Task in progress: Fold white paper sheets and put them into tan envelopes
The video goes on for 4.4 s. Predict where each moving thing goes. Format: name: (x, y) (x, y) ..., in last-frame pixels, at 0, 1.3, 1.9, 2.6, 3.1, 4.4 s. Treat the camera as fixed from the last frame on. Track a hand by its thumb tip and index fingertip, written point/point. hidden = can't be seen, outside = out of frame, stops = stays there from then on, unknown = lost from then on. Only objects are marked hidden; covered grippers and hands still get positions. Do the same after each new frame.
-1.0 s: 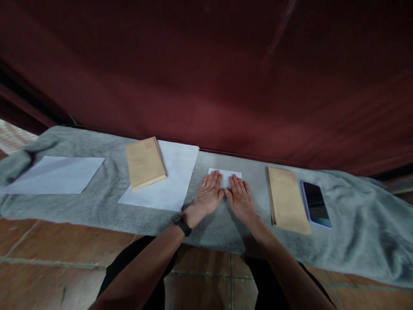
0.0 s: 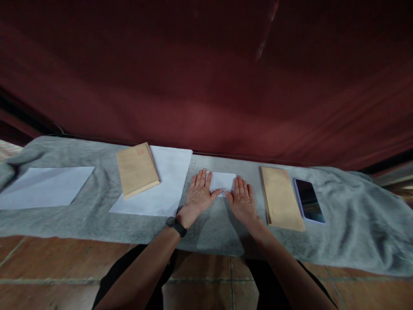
left hand: (220, 190)/(209, 173) (221, 208)/(222, 192) (216, 197)/(214, 182) (216, 187)/(208, 173) (216, 187)/(204, 173) unknown
right hand: (228, 193)/(236, 180) (225, 192)/(223, 180) (223, 192)/(222, 179) (225, 195)/(232, 181) (227, 195)/(236, 182) (220, 197)/(222, 183)

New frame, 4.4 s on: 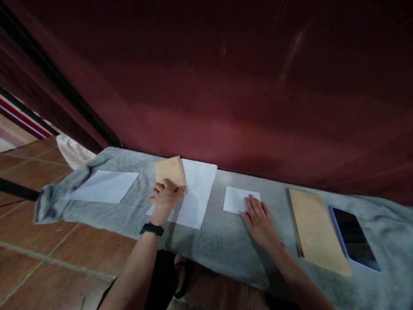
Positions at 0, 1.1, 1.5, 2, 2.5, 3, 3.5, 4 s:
tan envelope with red stamp mark: hidden hidden (208, 175) (232, 182) (231, 184) (233, 191) (235, 200) (234, 210)
right hand: (244, 214)/(246, 200) (244, 214)/(246, 200) (245, 210)/(244, 198) (253, 201)/(250, 193) (259, 201)/(258, 198) (258, 206)/(257, 201) (260, 208)/(259, 202) (258, 214)/(256, 207)

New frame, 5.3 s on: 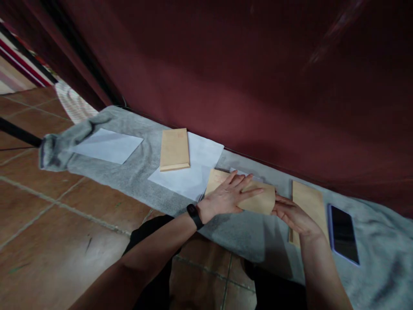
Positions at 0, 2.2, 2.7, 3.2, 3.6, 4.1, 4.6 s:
tan envelope with red stamp mark: (241, 192) (243, 204) (245, 204) (236, 192) (221, 176) (215, 175) (215, 175)
left hand: (242, 212)/(263, 191) (243, 217)/(265, 204) (244, 215)/(267, 204) (236, 205)/(257, 188) (224, 191)/(236, 165) (215, 186)/(226, 162) (215, 188)/(225, 163)

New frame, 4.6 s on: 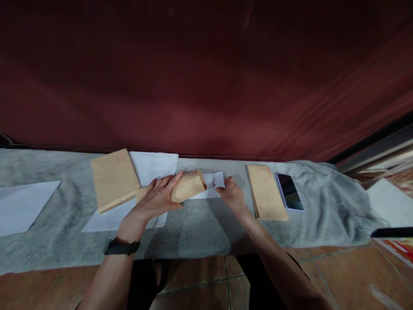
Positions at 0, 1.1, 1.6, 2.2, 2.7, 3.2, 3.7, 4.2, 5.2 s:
small folded white paper: (210, 186) (218, 179) (219, 182) (220, 179) (222, 178) (223, 179) hidden hidden hidden
tan envelope with red stamp mark: (174, 190) (175, 188) (189, 189) (195, 189) (195, 188) (197, 187) (207, 168) (203, 170) (214, 190)
left hand: (179, 203)/(181, 173) (180, 202)/(181, 171) (191, 203)/(195, 172) (197, 204)/(202, 174) (197, 204)/(202, 174) (198, 203)/(203, 174) (195, 178)/(179, 162) (212, 190)/(208, 188) (206, 204)/(204, 197)
right hand: (219, 188)/(224, 182) (231, 180)/(231, 183) (221, 183)/(218, 188) (217, 189)/(215, 192) (219, 189)/(220, 187) (221, 189)/(219, 190) (227, 186)/(225, 181) (220, 190)/(220, 183) (215, 190)/(214, 178)

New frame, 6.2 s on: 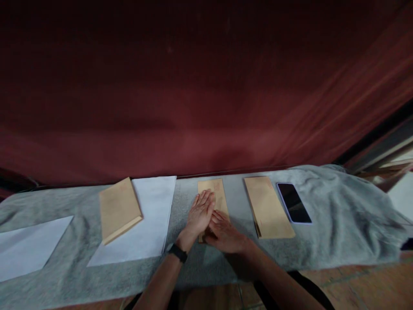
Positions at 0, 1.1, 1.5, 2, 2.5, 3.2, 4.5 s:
left hand: (213, 203)/(214, 193) (229, 217)/(229, 203) (231, 229)/(232, 212) (236, 252)/(235, 229) (241, 267)/(236, 235) (241, 270)/(236, 238) (241, 271)/(238, 240)
right hand: (206, 235)/(200, 220) (232, 191)/(228, 201) (231, 193)/(227, 203) (221, 204)/(217, 204) (219, 203)/(219, 191) (222, 219)/(219, 204) (222, 207)/(221, 194)

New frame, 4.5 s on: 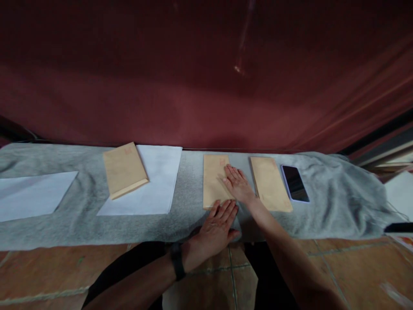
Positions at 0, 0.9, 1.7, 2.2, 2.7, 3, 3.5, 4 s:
left hand: (239, 233)/(238, 209) (226, 218)/(225, 199) (213, 208)/(220, 199) (212, 205)/(220, 197) (222, 203)/(224, 190) (226, 204)/(227, 191) (220, 200)/(223, 186) (217, 200)/(218, 185)
right hand: (225, 180)/(225, 168) (225, 196)/(223, 181) (227, 204)/(220, 191) (228, 202)/(220, 190) (226, 195)/(225, 181) (224, 183)/(224, 171) (224, 190)/(224, 178) (227, 200)/(224, 185)

